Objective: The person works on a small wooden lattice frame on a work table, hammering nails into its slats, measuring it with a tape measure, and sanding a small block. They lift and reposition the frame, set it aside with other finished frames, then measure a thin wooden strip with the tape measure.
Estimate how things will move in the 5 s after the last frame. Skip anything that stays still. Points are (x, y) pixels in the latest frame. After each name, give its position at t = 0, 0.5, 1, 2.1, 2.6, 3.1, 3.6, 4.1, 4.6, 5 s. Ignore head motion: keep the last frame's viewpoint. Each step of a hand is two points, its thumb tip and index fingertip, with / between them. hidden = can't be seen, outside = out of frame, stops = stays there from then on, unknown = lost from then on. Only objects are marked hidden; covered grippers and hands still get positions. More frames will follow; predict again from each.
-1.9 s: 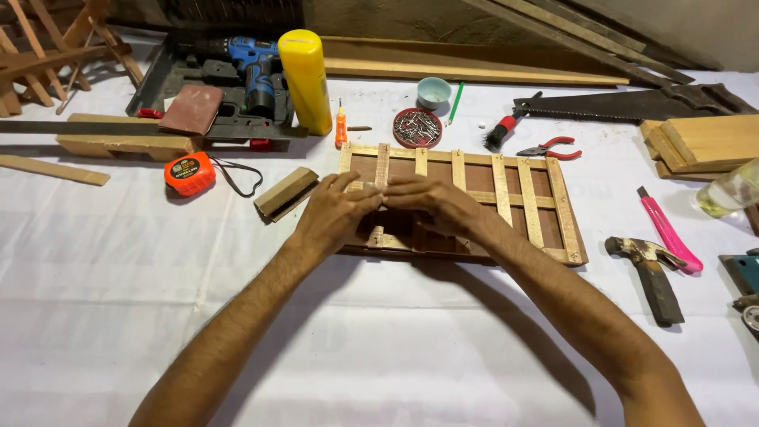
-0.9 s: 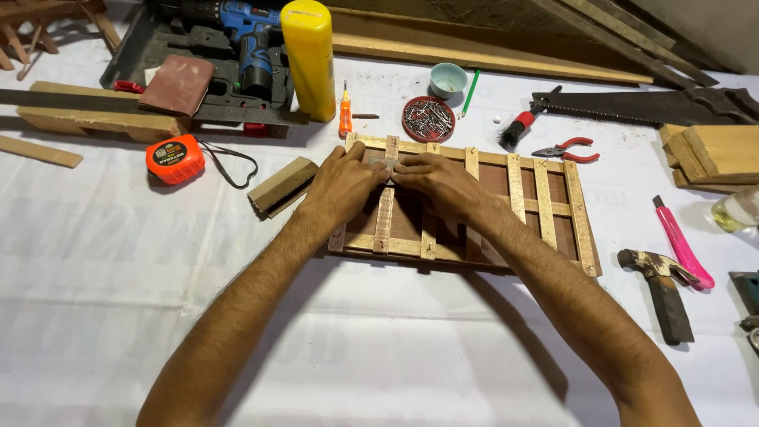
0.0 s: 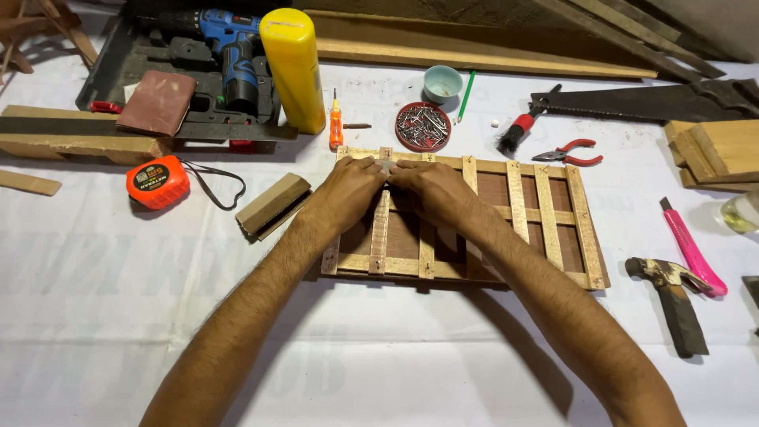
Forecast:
small piece of sandpaper: (385, 167) (383, 200) (383, 165) (697, 229) (679, 234) (678, 226) stops
claw hammer: (672, 297) (672, 297) (672, 297) (672, 297) (672, 297) (672, 297) (681, 290) (717, 198) (689, 154) (708, 152)
left hand: (369, 187)/(382, 177) (364, 224)/(374, 205) (371, 186)/(370, 184) (677, 218)/(666, 218) (666, 254)/(663, 210) (607, 229)/(591, 201) (598, 231)/(593, 196) (590, 230)/(590, 202) (567, 239)/(586, 205) (595, 231)/(597, 199)
right hand: (397, 192)/(386, 180) (406, 229)/(387, 214) (395, 187)/(386, 177) (756, 220)/(740, 227) (712, 222)/(725, 208) (679, 252)/(701, 253) (691, 297)/(708, 268) outside/(721, 181) (697, 150)/(673, 153) (729, 129)/(704, 122)

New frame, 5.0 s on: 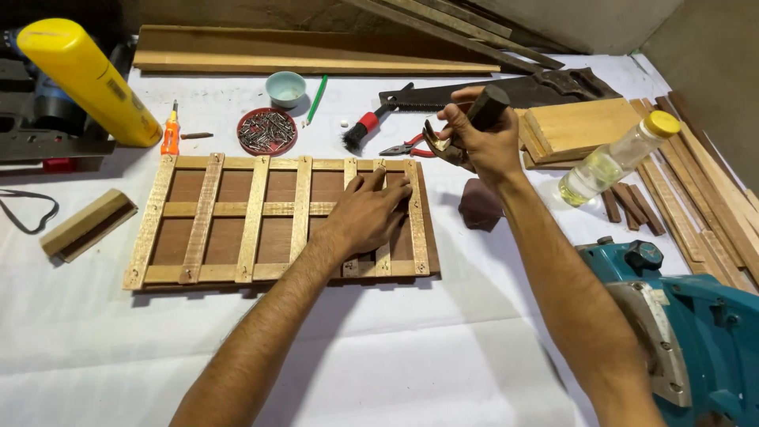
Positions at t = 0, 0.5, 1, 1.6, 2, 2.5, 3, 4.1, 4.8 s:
claw hammer: (463, 130) (436, 151) (424, 146) (467, 178) (521, 230) (515, 256) (520, 255) (476, 264) (476, 264)
orange tape measure: outside outside outside outside outside outside outside outside (2, 218)
small metal nail: hidden hidden hidden (423, 179) (473, 208) hidden hidden (326, 293) (326, 293)
left hand: (405, 216)/(409, 186) (400, 217)/(408, 190) (403, 220)/(409, 190) (429, 190)/(422, 179) (464, 206)/(461, 206) (466, 226)/(466, 223) (465, 232)/(464, 225) outside outside
right hand: (446, 108)/(449, 103) (425, 108)/(430, 122) (415, 112)/(420, 125) (478, 124)/(477, 145) (546, 168)/(530, 187) (531, 207)/(538, 202) (524, 219)/(536, 213) (67, 195)/(76, 167) outside

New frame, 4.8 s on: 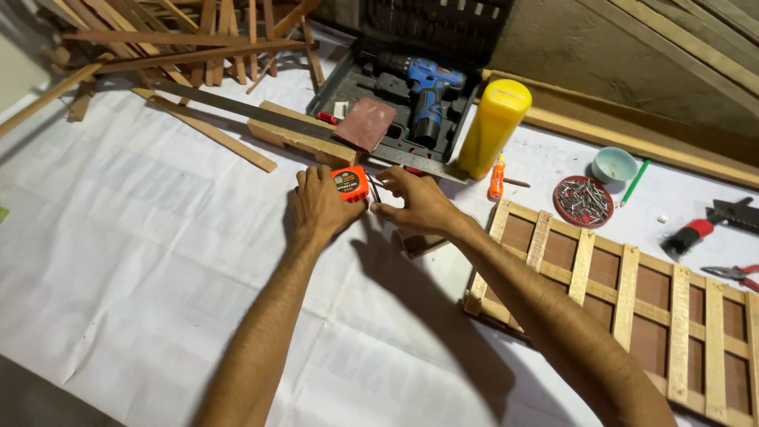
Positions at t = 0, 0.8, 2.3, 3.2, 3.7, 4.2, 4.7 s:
orange tape measure: (349, 183) (573, 291) outside outside outside (585, 271) (401, 187)
left hand: (365, 205)/(328, 174) (559, 314)/(542, 240) (726, 343)/(702, 329) (727, 344)/(707, 332) (705, 312)/(686, 299) (563, 281)/(553, 253) (401, 195)/(381, 176)
right hand: (374, 209)/(380, 175) (557, 287)/(567, 244) outside outside outside (575, 308)/(607, 253) (395, 226)/(411, 160)

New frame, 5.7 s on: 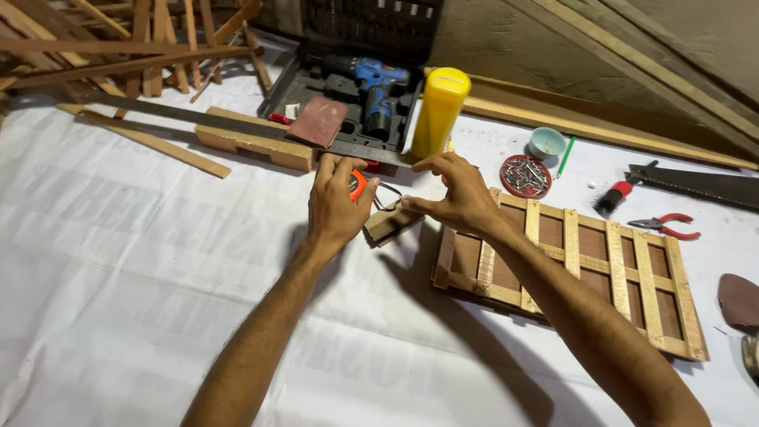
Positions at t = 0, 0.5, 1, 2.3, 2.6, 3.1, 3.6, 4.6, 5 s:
claw hammer: (752, 358) (752, 358) (752, 358) outside outside (703, 289) (710, 280) (712, 280) (750, 246)
small metal nail: (721, 330) (721, 330) (721, 330) (727, 249) (682, 228) (651, 225) (679, 249) stops
left hand: (377, 183)/(361, 166) (564, 206)/(553, 191) (722, 287)/(703, 272) (738, 252)/(735, 245) (692, 226)/(682, 225) (654, 227)/(647, 225) (687, 250)/(680, 247) (684, 256)/(674, 251) (686, 258)/(673, 251)
right hand: (404, 207)/(415, 170) (631, 244)/(639, 225) outside outside outside (729, 301)/(738, 296) (739, 301)/(747, 298) (742, 301)/(746, 307) outside

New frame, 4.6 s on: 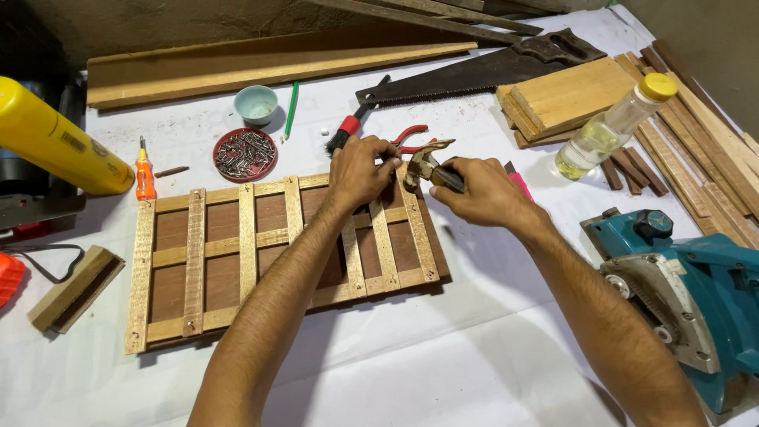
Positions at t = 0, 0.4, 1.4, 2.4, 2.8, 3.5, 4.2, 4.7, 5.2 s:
claw hammer: (436, 173) (436, 131) (428, 152) (445, 105) (424, 152) (435, 141) (462, 150) (459, 174) (472, 179)
left hand: (401, 163)/(396, 161) (403, 165)/(395, 162) (403, 176)/(391, 161) (409, 179)/(390, 164) (407, 177)/(388, 166) (406, 178)/(388, 165) (406, 177)/(392, 162) (353, 182)/(343, 162) (264, 197)/(278, 175)
right hand: (440, 192)/(450, 194) (436, 147)/(446, 127) (428, 170)/(433, 154) (436, 132)/(446, 120) (424, 164)/(431, 153) (433, 157)/(438, 146) (469, 165)/(472, 146) (448, 193)/(455, 179) (420, 239)/(429, 194)

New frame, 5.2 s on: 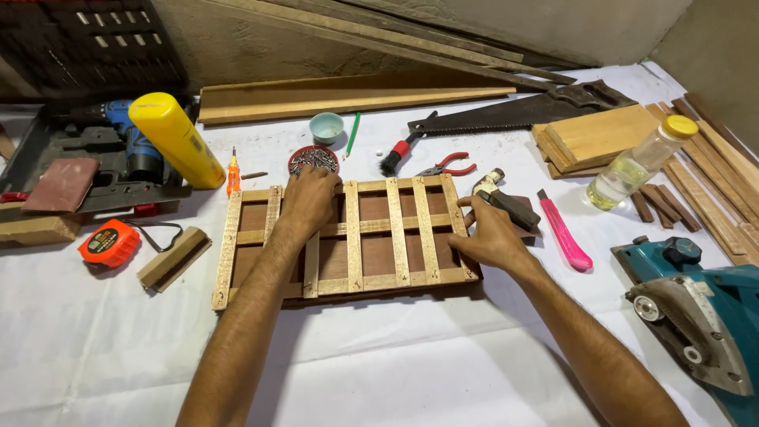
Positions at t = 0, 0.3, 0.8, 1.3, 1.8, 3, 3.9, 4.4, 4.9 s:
wooden lattice frame: (346, 235) (352, 237) (347, 237) (343, 226) (344, 222) (58, 103) outside outside outside
left hand: (321, 198)/(335, 181) (322, 201)/(338, 180) (327, 211)/(331, 185) (306, 218)/(297, 208) (281, 235)/(291, 221) outside outside outside outside
right hand: (455, 240)/(465, 203) (459, 239)/(468, 204) (435, 214)/(444, 195) (424, 224)/(441, 208) (401, 243)/(441, 213) (178, 147)/(232, 79) outside outside outside

